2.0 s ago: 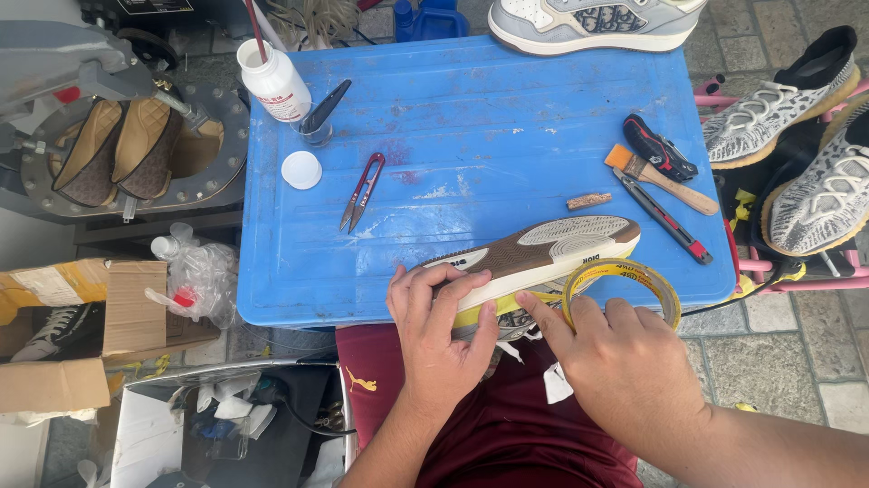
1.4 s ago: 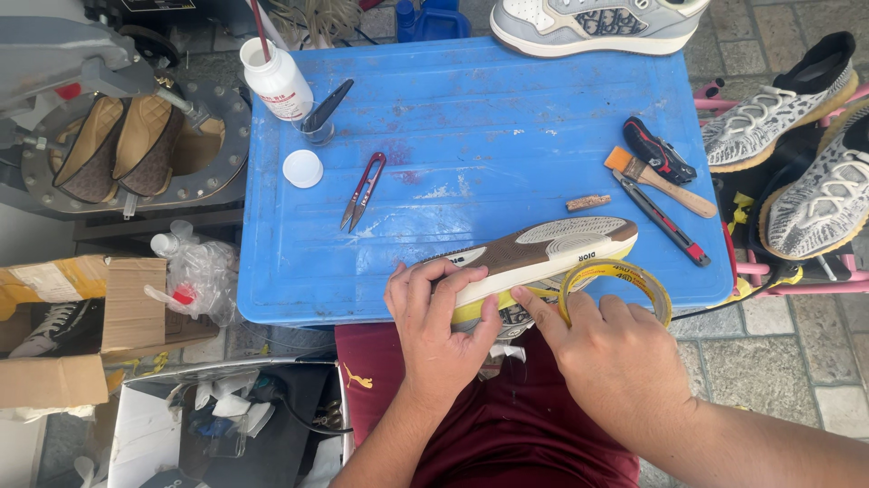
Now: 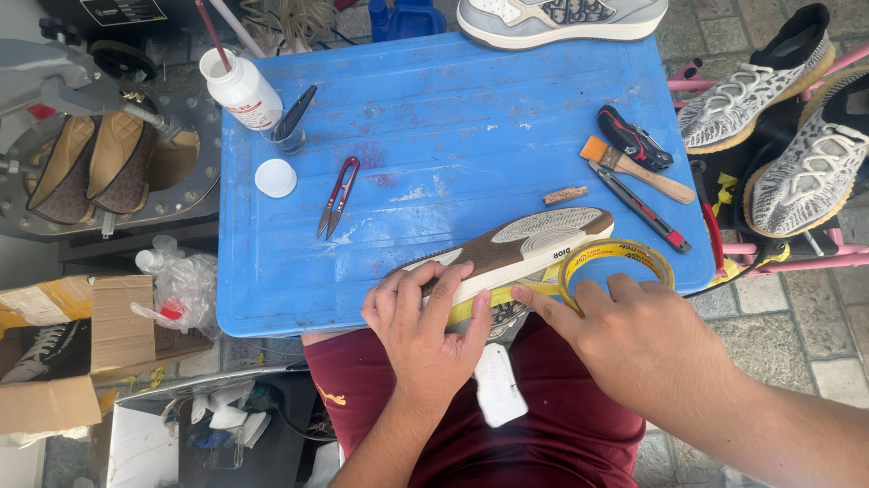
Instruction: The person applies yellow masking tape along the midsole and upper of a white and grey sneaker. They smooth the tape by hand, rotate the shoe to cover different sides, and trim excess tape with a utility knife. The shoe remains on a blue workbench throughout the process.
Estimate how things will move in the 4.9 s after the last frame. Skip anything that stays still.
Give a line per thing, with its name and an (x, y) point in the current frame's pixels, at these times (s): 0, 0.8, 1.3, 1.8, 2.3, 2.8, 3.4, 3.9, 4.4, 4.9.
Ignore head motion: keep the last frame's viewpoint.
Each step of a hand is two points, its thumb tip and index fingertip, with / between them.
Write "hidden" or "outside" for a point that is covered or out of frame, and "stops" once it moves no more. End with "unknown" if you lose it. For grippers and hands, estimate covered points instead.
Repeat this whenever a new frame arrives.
roll of yellow masking tape: (616, 279) (626, 280) (624, 281) (625, 282) (644, 277) (642, 271) (645, 272) (646, 266) stops
left hand: (485, 293)/(465, 266) (486, 294)/(466, 266) (484, 293)/(463, 264) (510, 290)/(489, 259) (515, 286)/(488, 262) (515, 285)/(489, 261) (514, 289)/(494, 259) (535, 277)/(523, 242) stops
right hand: (592, 330)/(529, 287) (581, 330)/(525, 279) (578, 323)/(522, 273) (589, 328)/(522, 281) (619, 326)/(556, 283) (616, 318)/(554, 280) (611, 315)/(547, 275) (614, 329)/(564, 280) (618, 317)/(563, 268) (615, 313)/(563, 266)

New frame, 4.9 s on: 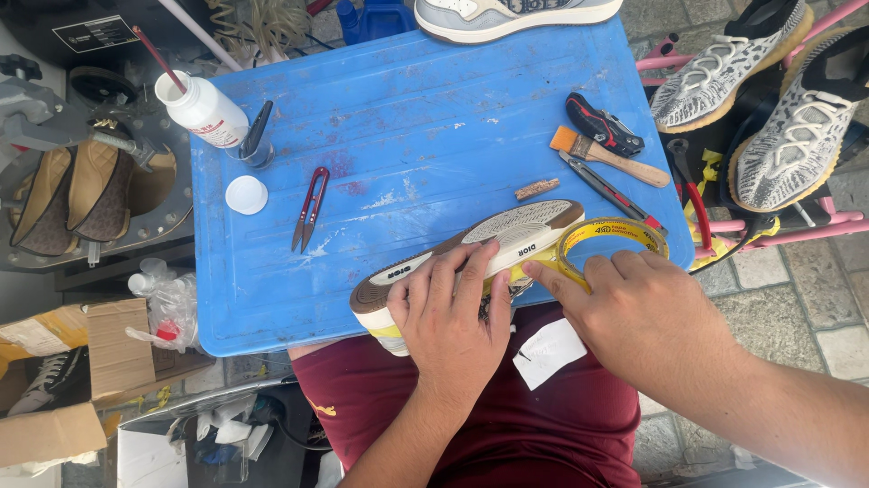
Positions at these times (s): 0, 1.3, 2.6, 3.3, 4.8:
roll of yellow masking tape: (612, 256) (617, 265) (617, 227) (604, 166) (604, 166)
left hand: (503, 274)/(488, 242) (554, 271)/(557, 249) (544, 251)/(544, 242) (550, 256)/(547, 243) (510, 264)/(505, 250)
right hand: (588, 304)/(532, 261) (568, 288)/(582, 274) (580, 259)/(593, 267) (569, 268)/(580, 238) (531, 258)/(545, 259)

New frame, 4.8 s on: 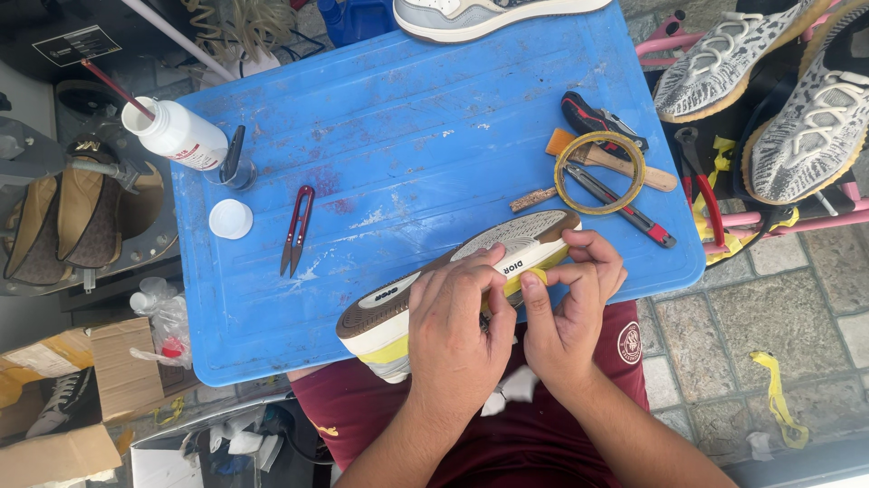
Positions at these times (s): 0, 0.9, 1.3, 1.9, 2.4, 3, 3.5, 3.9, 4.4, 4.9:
white and grey sneaker with yellow tape: (459, 290) (459, 292) (459, 291) (460, 293) (458, 294) (455, 295) (455, 282) (436, 260) (418, 232) (392, 281)
left hand: (500, 288)/(493, 276) (510, 283)/(506, 250) (512, 283)/(509, 251) (511, 284)/(508, 253) (485, 304)/(500, 251) (477, 282)/(474, 243) (463, 364)/(420, 229) (394, 353)/(367, 266) (344, 306)/(300, 249) (352, 361)/(311, 347)
right hand: (525, 275)/(539, 276) (533, 274)/(545, 274) (535, 273)/(548, 274) (539, 275)/(561, 279) (542, 265)/(561, 235) (504, 275)/(511, 226) (489, 242)/(495, 204) (469, 203)/(487, 160) (538, 160)/(511, 126) (493, 216)/(469, 189)

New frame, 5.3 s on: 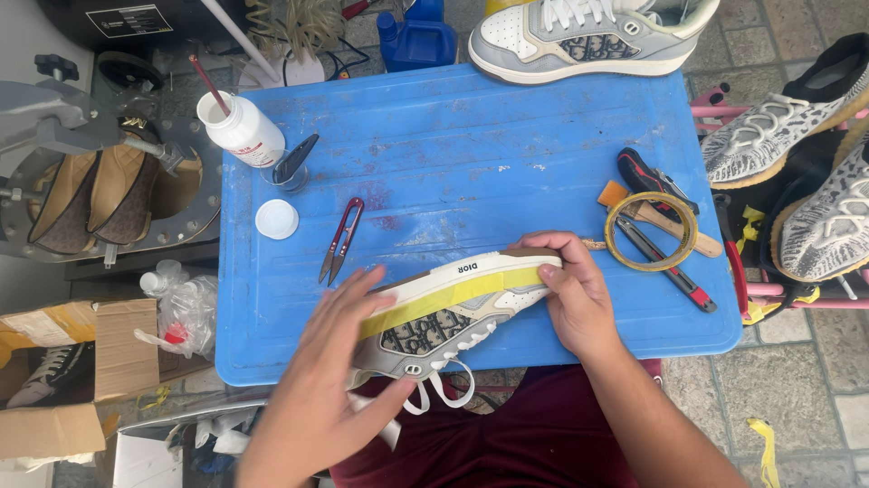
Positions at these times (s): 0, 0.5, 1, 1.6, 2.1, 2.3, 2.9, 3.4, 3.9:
slim black and red utility knife: (665, 264) (665, 264) (672, 267) (708, 349) (559, 293) (550, 288) (547, 284) (557, 280) (566, 282)
left hand: (410, 381)/(389, 296) (476, 295)/(471, 252) (489, 284)/(483, 256) (475, 286)/(474, 260) (478, 294)/(478, 260) (465, 295)/(475, 258) (465, 295)/(477, 258) stops
right hand: (544, 266)/(528, 245) (511, 280)/(517, 246) (665, 286)/(702, 270) (703, 371)/(689, 346) (535, 308)/(534, 280) (525, 307)/(524, 281) (521, 303)/(517, 277) (524, 300)/(520, 274) (527, 301)/(526, 276)

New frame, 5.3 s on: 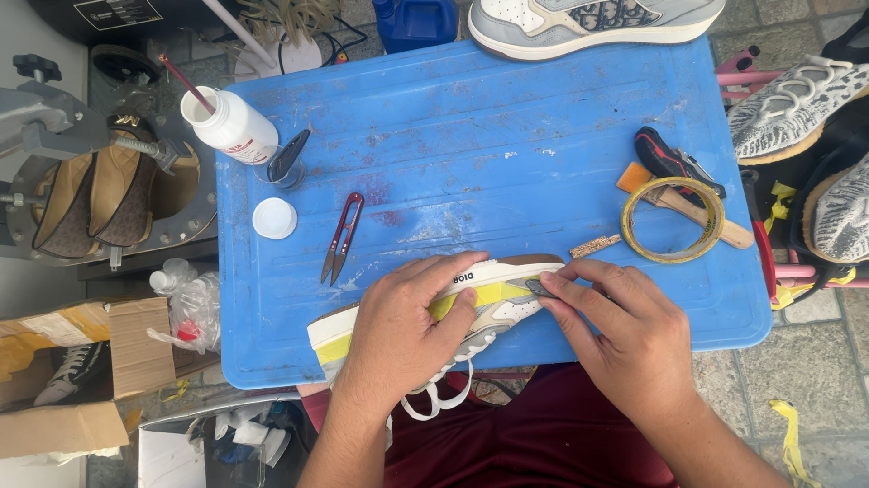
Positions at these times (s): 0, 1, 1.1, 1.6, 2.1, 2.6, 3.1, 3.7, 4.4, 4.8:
white and grey sneaker with yellow tape: (437, 319) (439, 309) (439, 309) (440, 311) (455, 344) (496, 438) (486, 459) (485, 456) stops
slim black and red utility knife: (595, 293) (605, 290) (606, 291) (607, 293) (613, 310) (600, 376) (593, 390) (602, 389) (611, 383) (614, 381)
left hand: (471, 295)/(483, 256) (515, 338)/(484, 252) (514, 337)/(484, 254) (514, 339)/(485, 253) (519, 363)/(477, 294) (530, 441)/(497, 355) (531, 447)/(525, 335) (530, 450)/(524, 342) stops
right hand: (545, 305)/(550, 276) (553, 296)/(558, 272) (556, 296)/(558, 272) (559, 296)/(564, 275) (562, 327)/(562, 302) (538, 410)/(535, 391) (536, 422)/(531, 405) (539, 422)/(537, 406) (550, 422)/(543, 398) (548, 418)/(544, 397)

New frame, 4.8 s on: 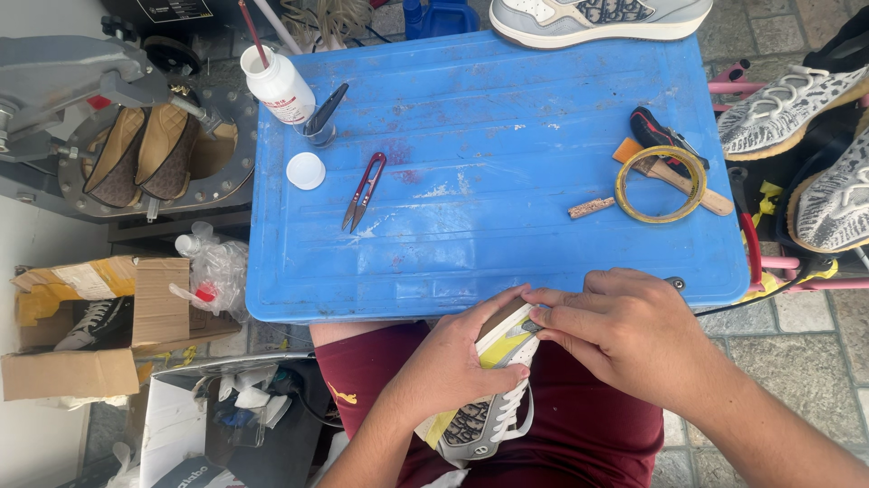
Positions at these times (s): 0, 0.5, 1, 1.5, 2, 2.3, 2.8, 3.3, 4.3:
white and grey sneaker with yellow tape: (486, 382) (488, 382) (489, 383) (489, 384) (488, 385) (487, 386) (487, 388) (470, 396) (468, 396)
slim black and red utility knife: (603, 304) (605, 301) (606, 300) (608, 304) (608, 302) (607, 305) (606, 307) (585, 317) (581, 322)
left hand: (523, 379)/(521, 289) (524, 378)/(523, 288) (525, 382)/(523, 290) (524, 386)/(525, 292) (524, 389)/(528, 297) (524, 392)/(528, 299) (522, 394)/(530, 303) (510, 381)/(514, 305) (505, 388)/(507, 309)
right hand: (542, 338)/(540, 321) (545, 336)/(542, 320) (546, 336)/(545, 319) (549, 339)/(554, 327) (553, 336)/(556, 329) (553, 338)/(561, 333) (557, 340)/(564, 335) (529, 351)/(519, 327) (525, 351)/(511, 328)

